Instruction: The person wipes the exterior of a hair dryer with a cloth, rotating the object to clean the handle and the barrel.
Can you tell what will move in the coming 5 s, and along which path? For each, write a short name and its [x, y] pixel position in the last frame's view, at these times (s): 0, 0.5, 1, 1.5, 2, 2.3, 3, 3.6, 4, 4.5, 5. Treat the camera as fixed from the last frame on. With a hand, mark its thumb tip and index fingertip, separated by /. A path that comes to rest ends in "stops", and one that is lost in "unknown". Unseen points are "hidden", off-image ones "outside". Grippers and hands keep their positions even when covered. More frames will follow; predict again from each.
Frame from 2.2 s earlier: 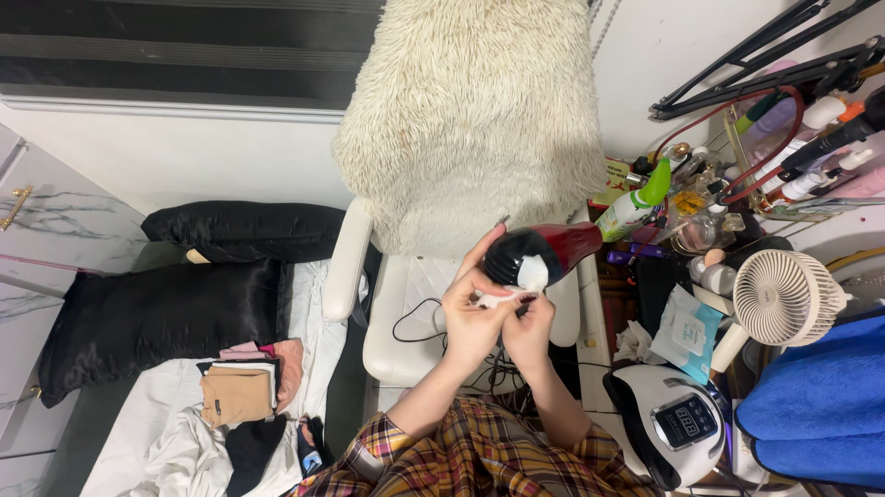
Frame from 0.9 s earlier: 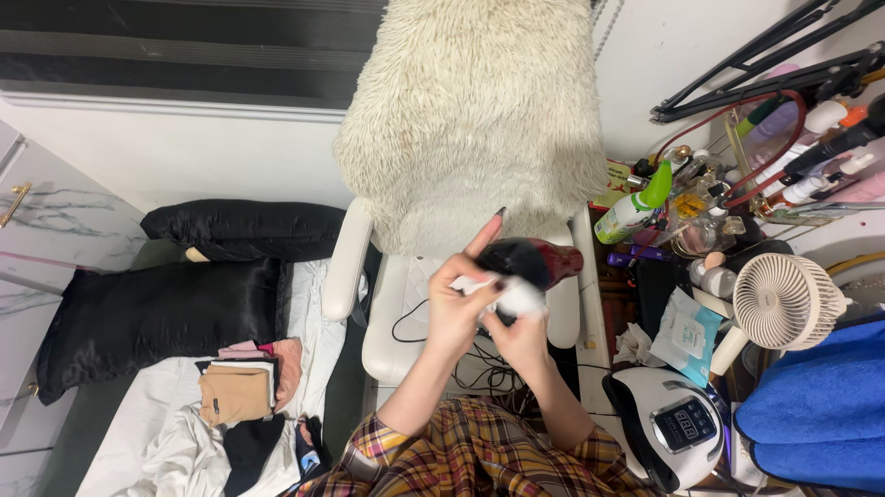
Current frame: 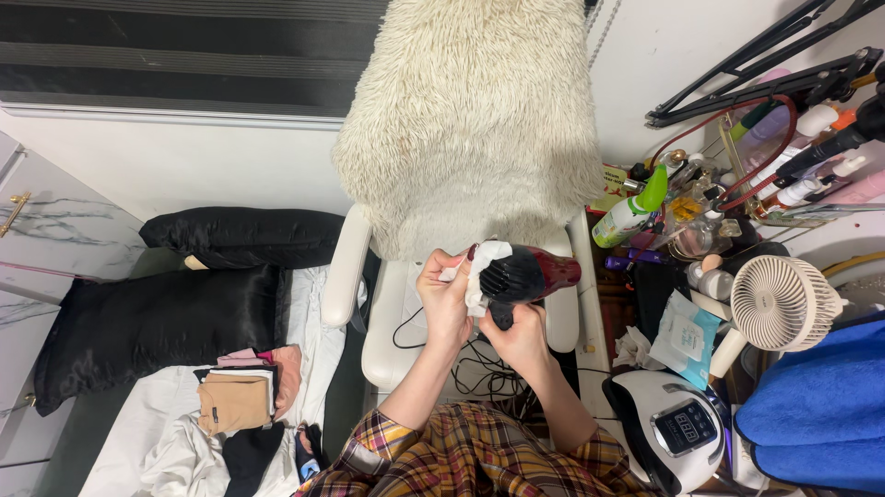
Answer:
red and black hair dryer: [523, 276] [508, 276] [517, 280] [513, 279] [514, 269] [507, 276] [509, 276] [515, 273] [508, 278] stops
white cleaning wipe: [481, 271] [440, 289] [485, 279] [476, 275] [450, 304] [477, 303] [501, 285] [450, 290] [476, 294] [482, 287] [479, 286]
left hand: [469, 256]/[461, 265] [444, 272]/[436, 277] [477, 264]/[468, 272] [464, 259]/[462, 266] [458, 275]/[447, 278] [478, 288]/[464, 285] [508, 272]/[485, 277] [459, 280]/[460, 272] [492, 292]/[487, 281] [495, 277]/[479, 286] [489, 277]/[475, 286]
right hand: [484, 311]/[489, 307] [481, 318]/[484, 311] [480, 317]/[486, 313] [482, 321]/[487, 321] [505, 305]/[502, 320] [507, 323]/[496, 329] [481, 324]/[483, 330] [502, 306]/[505, 322] [502, 315]/[498, 331] [492, 317]/[492, 328] [490, 318]/[494, 337]

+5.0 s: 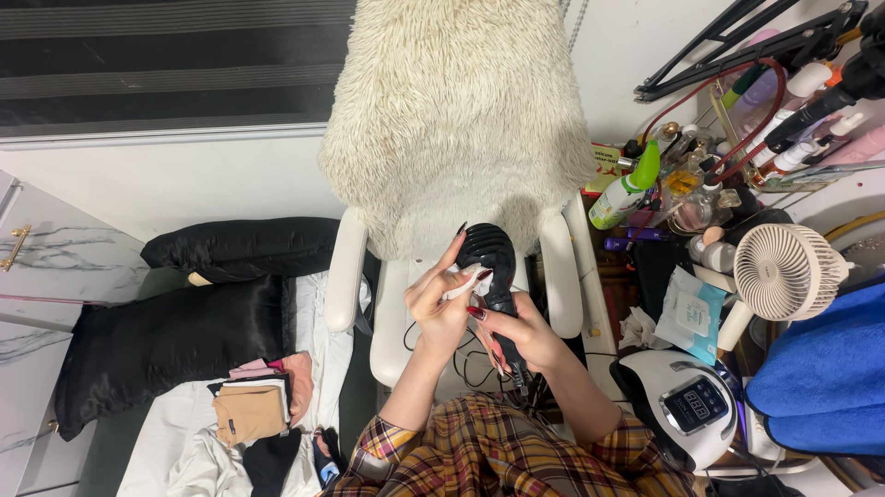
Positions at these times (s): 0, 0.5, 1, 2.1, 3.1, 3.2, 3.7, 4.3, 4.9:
red and black hair dryer: [494, 272] [494, 273] [478, 270] [481, 273] [487, 277] [487, 277] [498, 268] [498, 270] [501, 253]
white cleaning wipe: [467, 282] [466, 272] [472, 294] [439, 245] [472, 262] [472, 261] [420, 274] [439, 276] [466, 258]
left hand: [476, 272]/[463, 282] [469, 264]/[460, 270] [477, 290]/[468, 287] [449, 234]/[439, 242] [472, 254]/[468, 264] [471, 254]/[464, 265] [401, 238]/[417, 236] [434, 256]/[436, 214] [470, 289]/[494, 296]
right hand: [481, 313]/[487, 332] [479, 314]/[485, 329] [474, 314]/[485, 335] [475, 305]/[485, 325] [470, 314]/[475, 324] [471, 316]/[476, 325] [500, 297]/[482, 312] [498, 303]/[460, 293] [488, 280]/[467, 275]

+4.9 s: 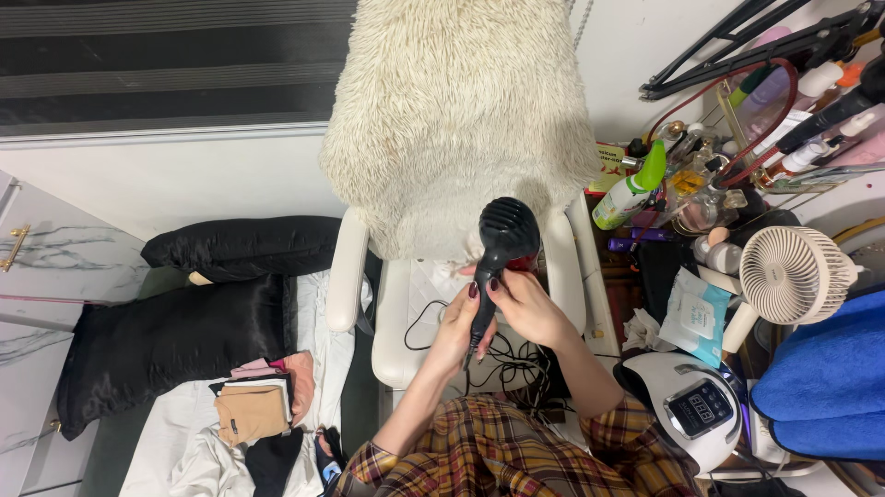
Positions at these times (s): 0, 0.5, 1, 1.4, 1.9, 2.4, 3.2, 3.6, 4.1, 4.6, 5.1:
red and black hair dryer: [502, 251] [513, 264] [489, 258] [474, 258] [479, 248] [465, 250] [472, 252] [472, 248] [475, 251] [482, 250] [486, 247]
white cleaning wipe: [467, 257] [522, 327] [507, 281] [516, 248] [487, 282] [476, 249] [511, 226] [496, 254] [495, 218] [560, 236] [494, 281]
left hand: [471, 288]/[496, 295] [489, 304]/[506, 297] [481, 297]/[491, 296] [483, 298]/[490, 286] [508, 315]/[495, 293] [498, 314]/[476, 274] [497, 321]/[477, 278] [491, 319]/[476, 275] [486, 322]/[475, 277] [489, 319]/[477, 273] [496, 327]/[495, 293]
right hand: [489, 278]/[468, 273] [537, 301]/[523, 307] [485, 291]/[495, 239] [516, 265]/[526, 227] [505, 277]/[515, 281] [498, 251]/[503, 255] [518, 228]/[528, 233] [509, 253]/[520, 245] [509, 220]/[516, 221] [567, 238]/[564, 205] [505, 286]/[512, 284]

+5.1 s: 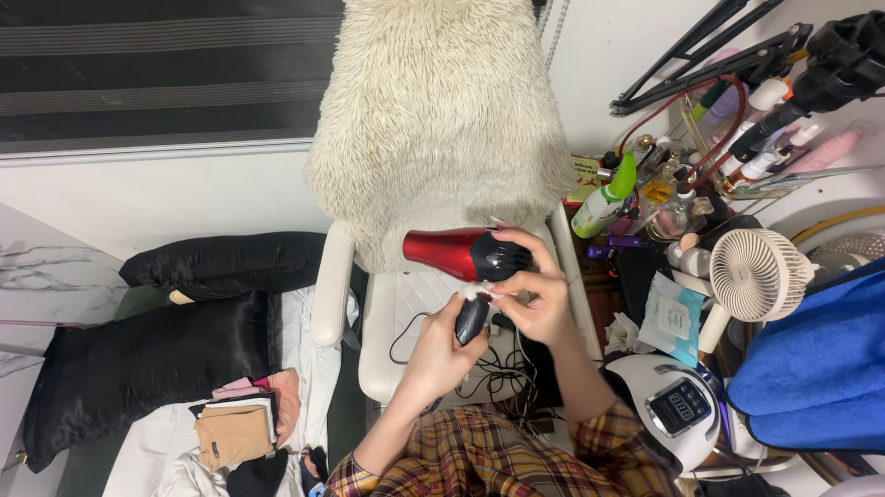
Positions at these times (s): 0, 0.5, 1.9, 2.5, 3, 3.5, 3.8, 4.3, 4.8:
red and black hair dryer: [470, 258] [466, 250] [479, 262] [488, 271] [478, 279] [479, 280] [476, 285] [487, 286] [509, 287]
white cleaning wipe: [478, 291] [484, 254] [553, 212] [482, 284] [509, 241] [469, 284] [468, 273] [512, 234] [595, 264]
left hand: [482, 336]/[480, 303] [494, 325]/[471, 280] [489, 330]/[474, 284] [494, 340]/[499, 308] [506, 348]/[496, 323] [507, 344]/[496, 320] [505, 344]/[492, 320] [514, 351]/[501, 326] [496, 359]/[516, 324]
right hand: [488, 296]/[496, 294] [488, 258]/[501, 270] [553, 208]/[564, 204] [490, 283]/[504, 279] [526, 246]/[534, 249] [492, 278]/[506, 278] [492, 261]/[508, 266] [532, 226]/[541, 231] [623, 237]/[622, 233]

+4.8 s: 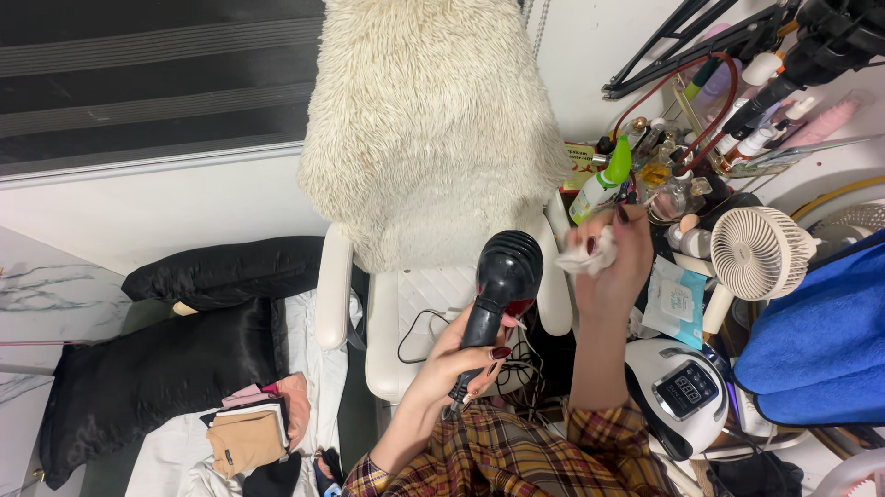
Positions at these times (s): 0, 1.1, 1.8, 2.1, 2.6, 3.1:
red and black hair dryer: [502, 283] [504, 287] [485, 278] [466, 271] [468, 261] [448, 252]
white cleaning wipe: [588, 254] [559, 252] [526, 281] [542, 285] [545, 259] [538, 229]
left hand: [493, 356]/[511, 319] [490, 368]/[512, 323] [458, 355]/[485, 321] [422, 339]/[456, 303] [431, 304]/[464, 306] [424, 289]/[461, 298]
right hand: [615, 226]/[613, 221] [578, 229]/[583, 229] [509, 284]/[528, 289] [548, 268]/[539, 266] [536, 272]/[530, 242] [551, 231]/[548, 204]

